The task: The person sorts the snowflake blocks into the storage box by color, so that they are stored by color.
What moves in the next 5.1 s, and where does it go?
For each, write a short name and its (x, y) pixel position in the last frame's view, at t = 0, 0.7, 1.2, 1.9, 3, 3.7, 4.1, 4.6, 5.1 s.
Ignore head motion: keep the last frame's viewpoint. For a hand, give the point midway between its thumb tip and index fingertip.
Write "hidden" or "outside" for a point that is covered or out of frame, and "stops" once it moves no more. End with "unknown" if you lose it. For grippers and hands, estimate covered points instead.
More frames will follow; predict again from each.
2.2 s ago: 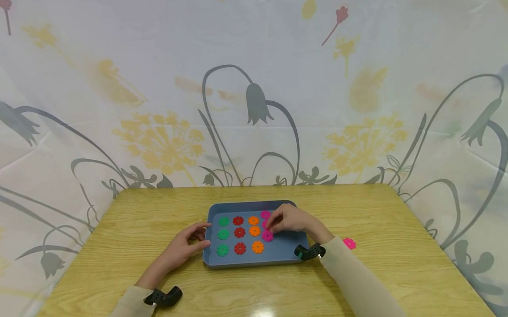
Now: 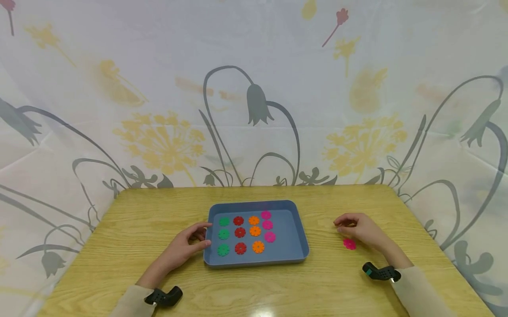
pink snowflake block: (349, 244) (349, 244) (349, 244) (347, 240) (337, 229) (309, 221) (292, 220) (272, 235) (273, 248)
right hand: (335, 225) (343, 234) (345, 238) (343, 239) (335, 224) (312, 218) (293, 217) (275, 229) (275, 241)

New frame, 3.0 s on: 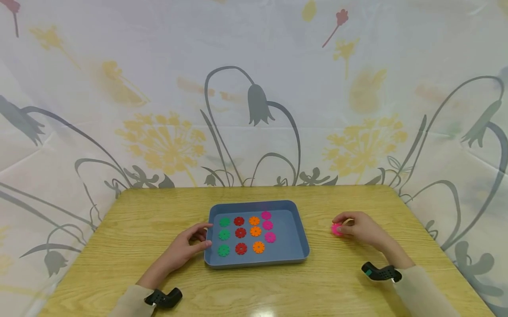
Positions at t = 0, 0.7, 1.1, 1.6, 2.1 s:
pink snowflake block: (337, 229) (309, 221) (292, 220) (273, 235) (273, 248)
right hand: (336, 224) (312, 219) (294, 217) (276, 229) (275, 241)

